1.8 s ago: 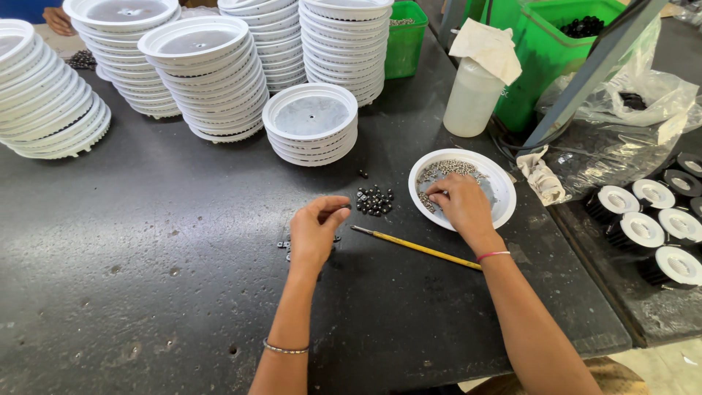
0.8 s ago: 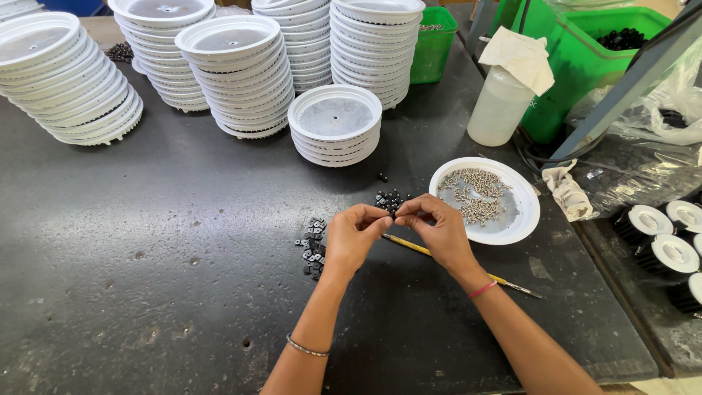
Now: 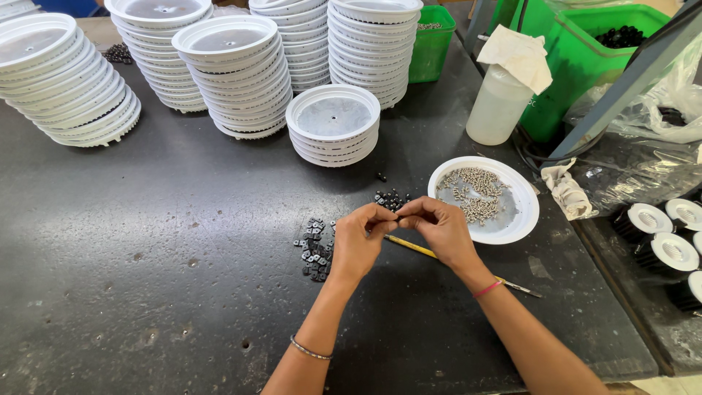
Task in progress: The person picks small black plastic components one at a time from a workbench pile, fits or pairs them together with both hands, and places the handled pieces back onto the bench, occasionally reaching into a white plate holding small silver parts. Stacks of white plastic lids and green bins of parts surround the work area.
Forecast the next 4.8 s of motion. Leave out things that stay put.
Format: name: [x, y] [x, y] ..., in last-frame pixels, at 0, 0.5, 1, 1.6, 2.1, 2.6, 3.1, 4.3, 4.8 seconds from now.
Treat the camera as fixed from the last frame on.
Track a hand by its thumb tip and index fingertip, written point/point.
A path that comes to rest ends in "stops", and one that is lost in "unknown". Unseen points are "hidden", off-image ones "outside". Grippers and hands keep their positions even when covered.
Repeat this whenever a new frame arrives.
small black plastic component: [397, 219] [392, 209] [377, 197] [388, 208] [397, 212] [398, 214] [400, 219] hidden hidden
tiny silver metal part: hidden hidden hidden [410, 202] [400, 212] [399, 214] hidden hidden hidden
left hand: [392, 223]/[391, 216] [390, 215]/[390, 207] [373, 203]/[376, 196] [385, 213]/[385, 208] [393, 217]/[391, 213] [396, 220]/[395, 215] [395, 225]/[394, 217] [332, 225]/[329, 221] [348, 239]/[348, 231]
right hand: [406, 220]/[400, 213] [412, 210]/[410, 198] [466, 197]/[469, 190] [416, 205]/[417, 201] [407, 213]/[405, 208] [405, 215]/[407, 210] [406, 221]/[403, 212] [431, 194]/[427, 188] [478, 175]/[475, 167]

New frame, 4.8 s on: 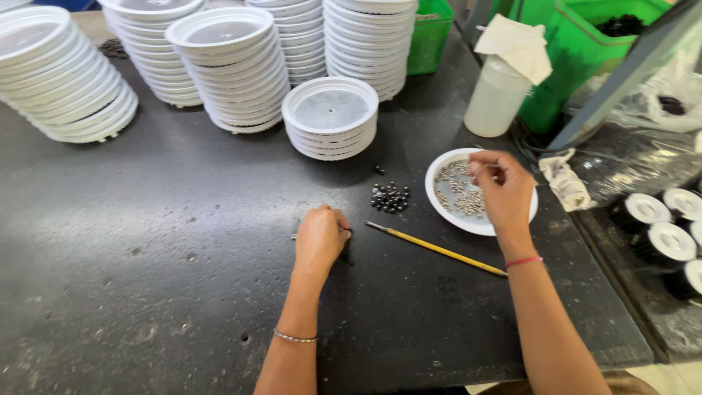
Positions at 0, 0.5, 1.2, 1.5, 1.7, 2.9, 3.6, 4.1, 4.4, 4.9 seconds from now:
small black plastic component: hidden [357, 205] [367, 207] [371, 208] [375, 209] [378, 209] [383, 210] [387, 212] [390, 216] [391, 204]
left hand: [346, 232]/[346, 225] [355, 209]/[350, 201] [366, 211]/[363, 201] [369, 213]/[367, 202] [372, 214]/[370, 203] [374, 215]/[372, 203] [379, 217]/[376, 206] [384, 217]/[380, 211] [383, 219]/[384, 211] [388, 210]/[387, 204]
right hand: [475, 167]/[473, 159] [464, 188]/[465, 181] [458, 194]/[457, 189] [455, 188]/[457, 184] [451, 184]/[455, 181] [440, 190]/[443, 186] [402, 206]/[400, 199] [396, 214]/[397, 209] [399, 216]/[394, 210] [407, 204]/[403, 197]

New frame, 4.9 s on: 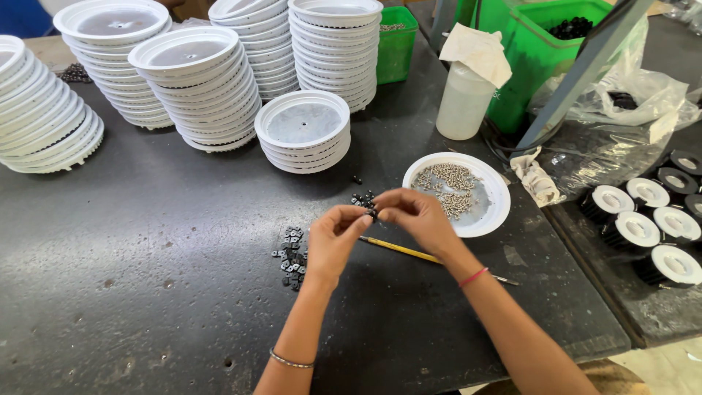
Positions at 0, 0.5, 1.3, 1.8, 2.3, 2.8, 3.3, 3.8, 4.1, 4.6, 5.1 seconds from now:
small black plastic component: [370, 213] [346, 201] [369, 216] [375, 216] [376, 218] [380, 219] hidden hidden hidden hidden hidden
small black plastic component: hidden hidden hidden hidden hidden hidden hidden hidden [305, 212] [349, 218] [352, 217]
left hand: [367, 219]/[366, 213] [345, 206]/[345, 199] [367, 221]/[365, 215] [374, 222]/[370, 219] [375, 224]/[372, 218] [378, 226]/[376, 218] [355, 226]/[352, 213] [291, 231]/[285, 228] [305, 219]/[298, 218] [347, 223]/[344, 215] [351, 224]/[347, 214]
right hand: [386, 212]/[381, 205] [441, 202]/[441, 195] [386, 213]/[383, 208] [384, 216]/[383, 211] [384, 216]/[385, 208] [389, 217]/[384, 215] [384, 218]/[381, 214] [400, 192]/[396, 184] [444, 174]/[442, 166] [436, 203]/[434, 197] [432, 204]/[432, 200]

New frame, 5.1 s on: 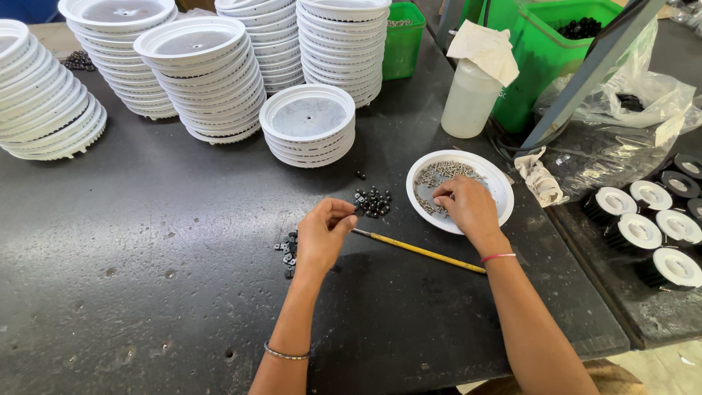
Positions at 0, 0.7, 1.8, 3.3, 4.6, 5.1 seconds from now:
small black plastic component: [355, 212] [359, 212] [374, 216] [346, 195] [376, 210] [379, 212]
left hand: [354, 219]/[351, 209] [358, 217]/[356, 207] [370, 221]/[367, 214] [343, 199]/[342, 196] [373, 215]/[373, 211] [376, 218]/[375, 213]
right hand: [435, 201]/[436, 198] [414, 191]/[412, 188] [382, 218]/[382, 213] [440, 199]/[439, 192] [387, 211]/[387, 208] [387, 214]/[387, 207]

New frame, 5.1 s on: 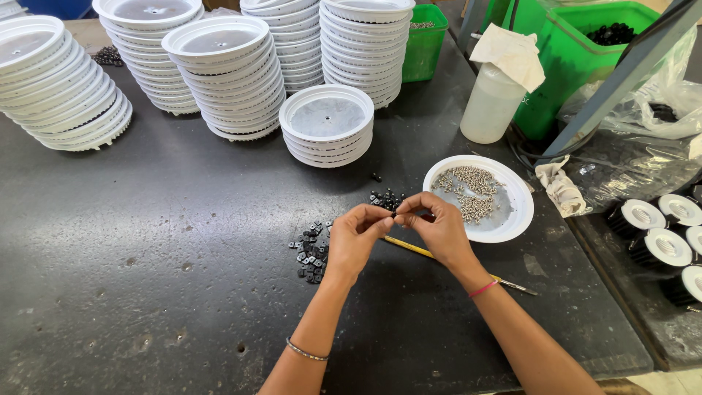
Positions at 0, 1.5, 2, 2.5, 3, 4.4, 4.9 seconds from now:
small black plastic component: hidden hidden hidden hidden [373, 212] [393, 213] [374, 203]
left hand: [391, 221]/[390, 216] [314, 215]/[312, 212] [329, 223]/[325, 221] [323, 209]/[319, 209] [369, 216]/[371, 206] [390, 221]/[390, 215] [367, 206]/[366, 202]
right hand: [402, 217]/[402, 210] [418, 201]/[416, 196] [467, 178]/[468, 171] [453, 220]/[451, 210] [451, 210]/[452, 207] [403, 215]/[396, 209] [447, 182]/[444, 173]

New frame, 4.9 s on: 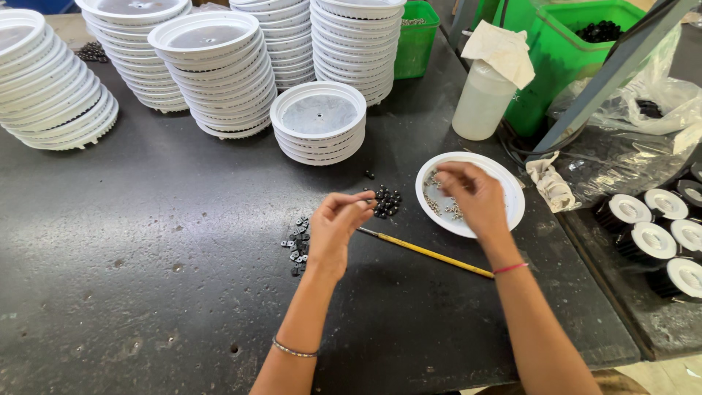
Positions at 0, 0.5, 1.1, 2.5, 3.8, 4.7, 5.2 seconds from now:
small black plastic component: [367, 201] [359, 195] [365, 197] [373, 205] [389, 215] hidden hidden
left hand: [360, 203]/[359, 200] [357, 199]/[359, 188] [363, 204]/[366, 192] [371, 211]/[372, 200] [384, 221]/[383, 214] [304, 203]/[301, 194] [323, 231]/[322, 222]
right hand: [439, 178]/[437, 170] [441, 207]/[441, 201] [437, 205]/[438, 200] [435, 196]/[438, 191] [396, 217]/[391, 210] [405, 197]/[403, 190] [424, 189]/[421, 183]

